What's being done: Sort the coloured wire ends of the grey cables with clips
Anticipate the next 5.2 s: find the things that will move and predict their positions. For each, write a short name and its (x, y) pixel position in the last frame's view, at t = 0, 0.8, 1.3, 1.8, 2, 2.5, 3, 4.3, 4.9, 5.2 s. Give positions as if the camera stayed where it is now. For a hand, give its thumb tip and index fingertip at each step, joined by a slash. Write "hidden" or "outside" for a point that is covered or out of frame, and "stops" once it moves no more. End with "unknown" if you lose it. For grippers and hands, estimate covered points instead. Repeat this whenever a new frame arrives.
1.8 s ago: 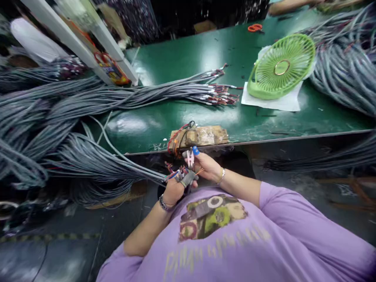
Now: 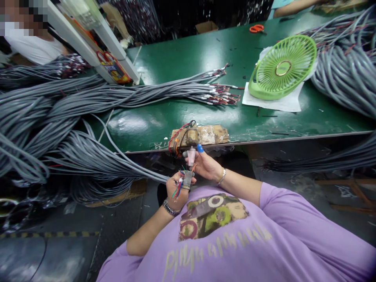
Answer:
grey cables with coloured wire ends: (167, 180) (166, 181) (165, 179) (167, 180) (167, 180) (166, 178) (168, 180) (161, 190) (162, 197) (156, 205)
left hand: (190, 175)/(193, 178) (188, 175)/(192, 180) (188, 174)/(192, 176) (194, 172)/(196, 179) (192, 173)/(195, 177) (190, 174)/(190, 172) (191, 178)/(192, 175) (188, 183)/(187, 172) (180, 191)/(182, 182) (147, 235)/(168, 206)
right hand: (197, 143)/(187, 155) (194, 170)/(189, 167) (195, 150)/(191, 161) (193, 144)/(188, 156) (196, 144)/(187, 156) (193, 145)/(188, 156) (192, 146)/(189, 154) (195, 180)/(193, 175) (200, 183)/(200, 179) (210, 164)/(210, 164)

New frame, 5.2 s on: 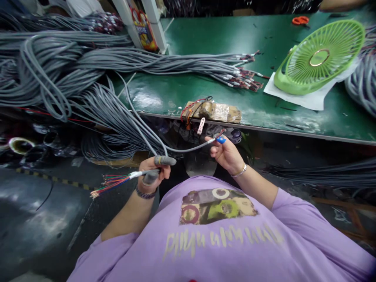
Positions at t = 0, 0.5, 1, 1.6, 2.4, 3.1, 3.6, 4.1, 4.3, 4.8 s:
grey cables with coloured wire ends: (161, 155) (157, 161) (158, 161) (164, 160) (174, 154) (171, 152) (172, 149) stops
left hand: (150, 171)/(171, 160) (184, 165)/(179, 177) (187, 165)/(184, 173) (199, 165)/(196, 170) (197, 152)/(199, 158) (196, 151)/(197, 159) (194, 147)/(195, 155) stops
right hand: (217, 137)/(217, 138) (193, 162)/(191, 147) (188, 155)/(186, 154) (194, 157)/(192, 148) (197, 151)/(202, 154) (196, 148)/(199, 150) (196, 147)/(200, 149) (194, 144)/(196, 147) (195, 143)/(197, 145) (191, 141)/(195, 144)

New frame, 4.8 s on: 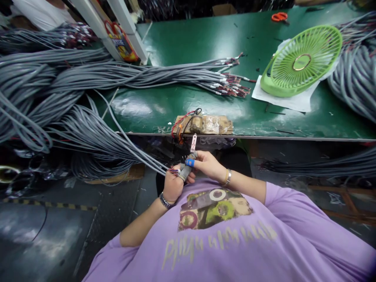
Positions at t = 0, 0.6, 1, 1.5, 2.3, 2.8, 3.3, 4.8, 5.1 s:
grey cables with coloured wire ends: (167, 171) (163, 168) (164, 161) (166, 161) stops
left hand: (190, 167)/(192, 173) (185, 166)/(189, 171) (191, 162)/(193, 171) (194, 160)/(194, 168) (195, 165)/(194, 173) (194, 160)/(195, 168) (195, 161)/(195, 170) (194, 159)/(195, 165) (192, 162)/(194, 168)
right hand: (185, 163)/(190, 163) (194, 159)/(193, 160) (195, 136)/(189, 147) (196, 132)/(188, 143) (198, 133)/(187, 145) (195, 134)/(189, 145) (199, 132)/(189, 143) (197, 134)/(191, 143) (200, 132)/(189, 142)

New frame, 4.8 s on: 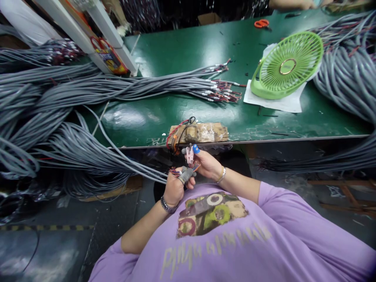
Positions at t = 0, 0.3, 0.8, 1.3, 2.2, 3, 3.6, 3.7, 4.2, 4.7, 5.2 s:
left hand: (191, 169)/(193, 176) (190, 173)/(193, 179) (189, 170)/(191, 176) (189, 171)/(192, 177) (188, 168)/(192, 173) (185, 174)/(189, 177) (188, 172)/(190, 175) (187, 172)/(190, 176) (191, 176)/(193, 183) (188, 172)/(192, 180) (192, 175)/(193, 185)
right hand: (192, 144)/(187, 153) (195, 141)/(185, 152) (192, 145)/(187, 154) (195, 142)/(186, 153) (193, 145)/(185, 154) (192, 145)/(187, 152) (192, 144)/(187, 152) (192, 144)/(187, 152) (191, 169)/(194, 169) (188, 170)/(189, 169) (184, 170)/(188, 169)

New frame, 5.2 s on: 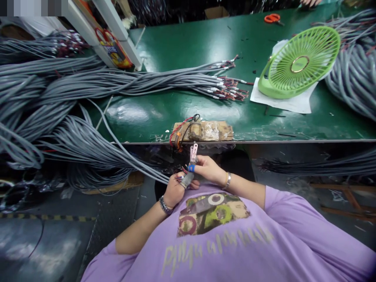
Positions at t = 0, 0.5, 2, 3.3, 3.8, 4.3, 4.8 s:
left hand: (195, 174)/(195, 183) (189, 172)/(192, 178) (190, 172)/(193, 178) (185, 173)/(189, 177) (195, 175)/(195, 185) (191, 174)/(193, 184) (188, 173)/(191, 180)
right hand: (187, 168)/(191, 167) (185, 168)/(187, 168) (186, 166)/(189, 166) (197, 157)/(198, 158) (188, 171)/(191, 170) (192, 160)/(192, 164) (191, 167)/(195, 167)

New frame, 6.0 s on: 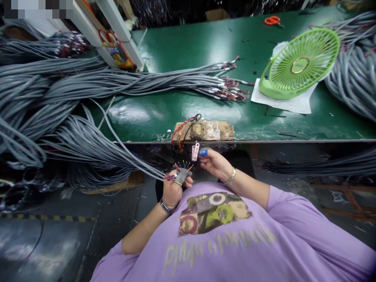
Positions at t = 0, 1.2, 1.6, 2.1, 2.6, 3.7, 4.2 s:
left hand: (185, 170)/(188, 174) (197, 168)/(197, 176) (193, 173)/(195, 179) (194, 168)/(198, 173) (193, 169)/(197, 175) (193, 167)/(196, 172) (191, 169)/(195, 172)
right hand: (200, 154)/(203, 154) (197, 139)/(188, 151) (194, 145)/(189, 151) (197, 137)/(189, 149) (202, 137)/(189, 150) (200, 136)/(191, 149) (197, 142)/(188, 152)

